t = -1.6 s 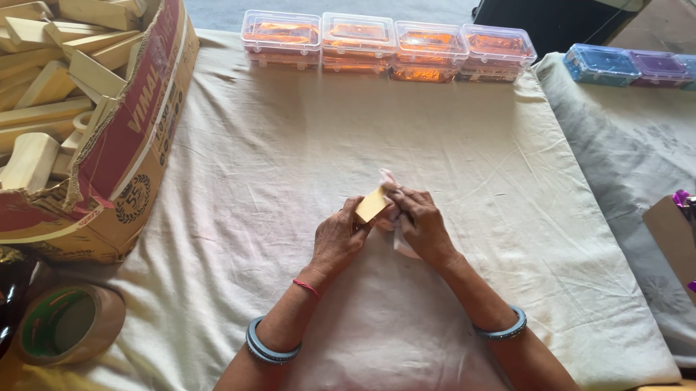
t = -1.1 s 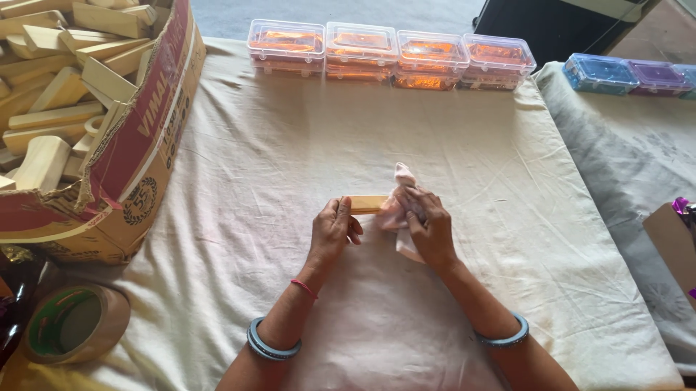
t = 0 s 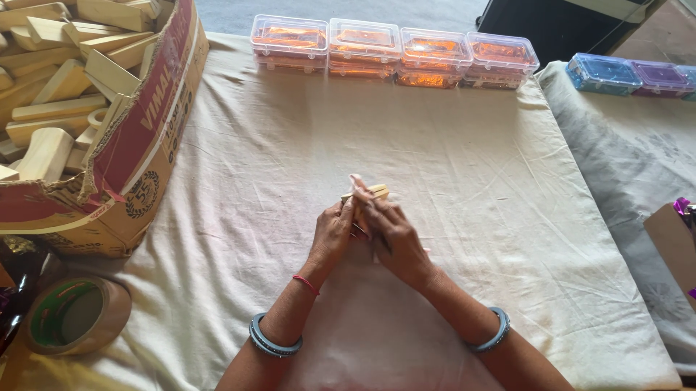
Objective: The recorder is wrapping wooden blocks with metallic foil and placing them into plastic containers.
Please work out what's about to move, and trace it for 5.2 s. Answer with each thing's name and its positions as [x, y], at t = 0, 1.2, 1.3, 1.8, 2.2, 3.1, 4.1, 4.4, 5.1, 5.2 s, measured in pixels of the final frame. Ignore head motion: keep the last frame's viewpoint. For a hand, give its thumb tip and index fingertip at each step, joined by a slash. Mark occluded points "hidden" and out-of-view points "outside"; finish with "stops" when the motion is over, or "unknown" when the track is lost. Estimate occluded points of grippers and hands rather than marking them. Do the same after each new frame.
grooved wooden block: [367, 195] [355, 196] [343, 188] [336, 215] [361, 241] [354, 207] [350, 217] [337, 206] [378, 253] [376, 247]
pink wiping cloth: [364, 206] [391, 223] [396, 213] [393, 209] [364, 204] [348, 219] [361, 226] [340, 251] [398, 224] [396, 221]
left hand: [352, 197]/[364, 208] [342, 196]/[344, 180] [329, 188]/[332, 176] [315, 188]/[342, 174] [353, 204]/[376, 201] [321, 194]/[355, 184] [342, 194]/[359, 197] [323, 191]/[337, 195] [386, 222]/[394, 220] [385, 222]/[393, 216]
right hand: [376, 228]/[364, 198] [395, 214]/[398, 188] [403, 206]/[399, 181] [391, 227]/[387, 203] [365, 232]/[361, 205] [353, 258]/[344, 238] [371, 243]/[368, 210] [359, 269]/[340, 242] [396, 223]/[390, 210] [398, 222]/[390, 207]

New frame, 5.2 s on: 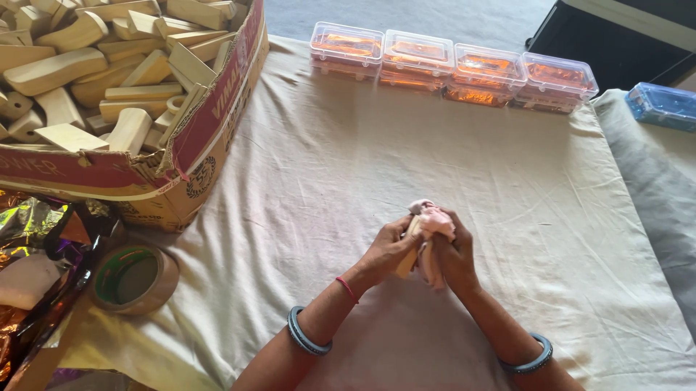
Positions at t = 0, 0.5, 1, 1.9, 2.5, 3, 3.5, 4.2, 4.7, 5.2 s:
grooved wooden block: [410, 251] [397, 250] [384, 219] [420, 232] [400, 229] [408, 226] [393, 212] [409, 218] [396, 212] [460, 214]
pink wiping cloth: [433, 228] [409, 236] [384, 249] [442, 219] [412, 224] [426, 221] [389, 265] [418, 232] [411, 250] [527, 210]
left hand: [422, 227]/[430, 222] [410, 224]/[423, 223] [372, 200]/[392, 196] [412, 220]/[426, 226] [392, 207]/[416, 213] [401, 211]/[419, 227] [377, 202]/[395, 212] [397, 210]/[409, 219] [409, 215]/[394, 206] [460, 221]/[467, 208]
right hand: [434, 229]/[428, 214] [410, 243]/[411, 212] [389, 261]/[391, 233] [448, 224]/[445, 205] [409, 243]/[414, 211] [424, 236]/[424, 208] [397, 271]/[382, 256] [423, 240]/[420, 219] [408, 256]/[409, 240] [538, 195]/[543, 191]

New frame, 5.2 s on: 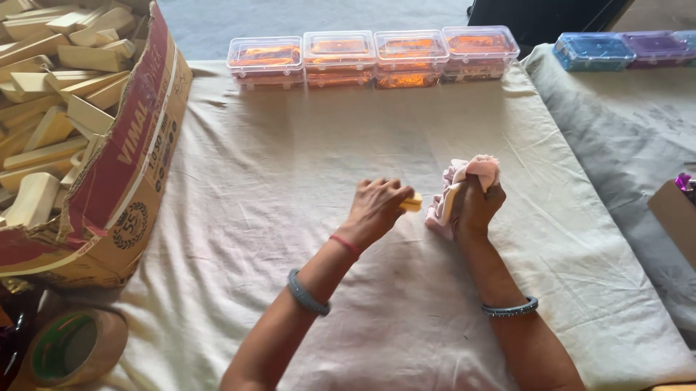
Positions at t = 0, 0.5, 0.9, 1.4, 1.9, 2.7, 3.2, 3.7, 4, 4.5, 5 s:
grooved wooden block: [405, 203] [390, 181] stops
curved wooden block: hidden hidden hidden hidden hidden hidden [321, 210] [332, 221] [320, 229] [330, 229] [331, 226]
pink wiping cloth: [462, 187] [438, 189] [393, 203] [392, 205] [391, 207] [380, 214] [393, 202] [378, 216] [358, 226] [348, 220] [353, 227]
left hand: [406, 210]/[410, 196] [353, 194]/[356, 171] [74, 126]/[63, 118] [119, 128]/[114, 105] [18, 118]/[6, 104] outside [303, 207]/[296, 197] [320, 240]/[312, 198] [322, 240]/[302, 186] [325, 243]/[297, 184] [325, 243]/[305, 191]
right hand: [470, 171]/[472, 166] [435, 185]/[435, 182] [398, 208]/[385, 202] [394, 209]/[387, 198] [393, 211]/[387, 201] [380, 226]/[377, 192] [394, 211]/[392, 190] [385, 222]/[377, 197] [333, 238]/[327, 213] [346, 229]/[340, 204] [356, 253]/[346, 212]

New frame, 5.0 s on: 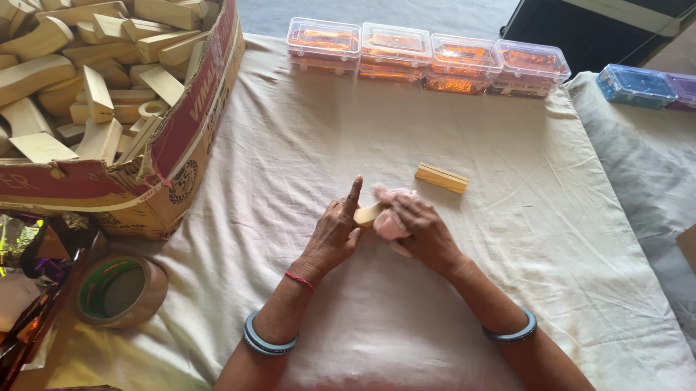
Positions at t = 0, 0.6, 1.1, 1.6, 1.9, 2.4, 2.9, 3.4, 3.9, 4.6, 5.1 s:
curved wooden block: [374, 213] [372, 215] [376, 206] [377, 210] [373, 206] [370, 210] [377, 208] [378, 228] [379, 248] [352, 207] [372, 248]
pink wiping cloth: [393, 217] [385, 216] [396, 206] [391, 214] [399, 207] [384, 215] [388, 233] [374, 234] [409, 225] [351, 252] [393, 221]
left hand: [362, 229]/[355, 176] [371, 238]/[366, 199] [370, 225]/[367, 197] [377, 227]/[372, 205] [367, 210]/[370, 221] [371, 213]/[372, 228] [370, 212]/[380, 203] [358, 203]/[382, 218] [372, 216]/[388, 250] [326, 197]/[363, 205] [377, 218]/[391, 225]
right hand: [392, 243]/[388, 201] [371, 238]/[373, 203] [395, 214]/[397, 190] [390, 220]/[393, 196] [399, 208]/[399, 183] [372, 235]/[381, 183] [388, 228]/[391, 213] [366, 242]/[372, 203] [413, 209]/[403, 209] [346, 272]/[349, 226] [385, 222]/[390, 187]

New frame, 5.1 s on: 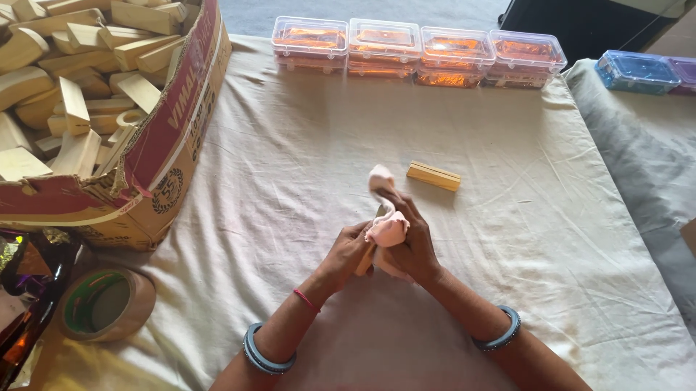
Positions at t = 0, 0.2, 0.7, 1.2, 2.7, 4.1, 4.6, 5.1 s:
curved wooden block: [368, 253] [374, 255] [354, 197] hidden [364, 200] [355, 199] [382, 218] [361, 197]
pink wiping cloth: [386, 226] [399, 217] [357, 243] [373, 231] [360, 242] [364, 239] [403, 208] [359, 239]
left hand: [371, 223]/[386, 229] [375, 221]/[390, 244] [332, 186]/[361, 197] [365, 205]/[383, 206] [334, 185]/[367, 182] [347, 189]/[361, 193] [374, 202]/[391, 206] [335, 187]/[374, 193]
right hand: [378, 227]/[382, 192] [394, 215]/[387, 208] [358, 258]/[356, 219] [376, 232]/[374, 201] [363, 256]/[357, 238] [356, 270]/[355, 230] [401, 211]/[404, 177] [365, 251]/[354, 227]

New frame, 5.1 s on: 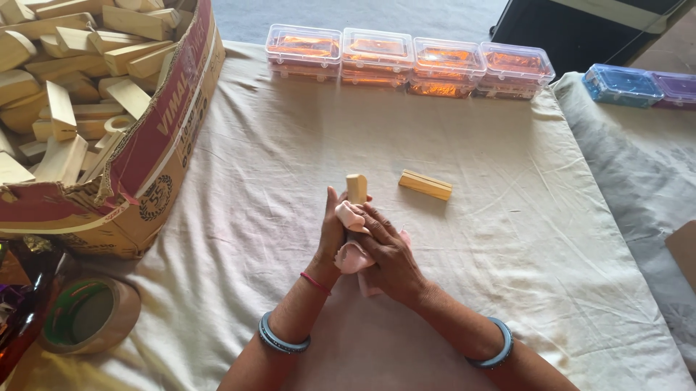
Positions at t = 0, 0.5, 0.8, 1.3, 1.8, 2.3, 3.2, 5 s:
curved wooden block: [357, 199] [381, 228] [358, 203] [357, 203] [367, 205] [383, 204] [409, 193] [409, 193]
pink wiping cloth: [353, 241] [403, 214] [366, 241] [374, 250] [410, 220] [497, 190] [480, 195] [475, 215]
left hand: [330, 189]/[369, 195] [379, 205]/[394, 219] [349, 191]/[370, 194] [355, 195]/[356, 186] [351, 194]/[353, 187] [363, 203]/[363, 192] [381, 210]/[371, 188] outside
right hand: [359, 254]/[349, 229] [403, 216]/[399, 195] [364, 248]/[376, 203] [362, 251]/[372, 203] [413, 214]/[406, 209] [497, 170]/[494, 175] [476, 187]/[496, 175] [475, 195]/[461, 185]

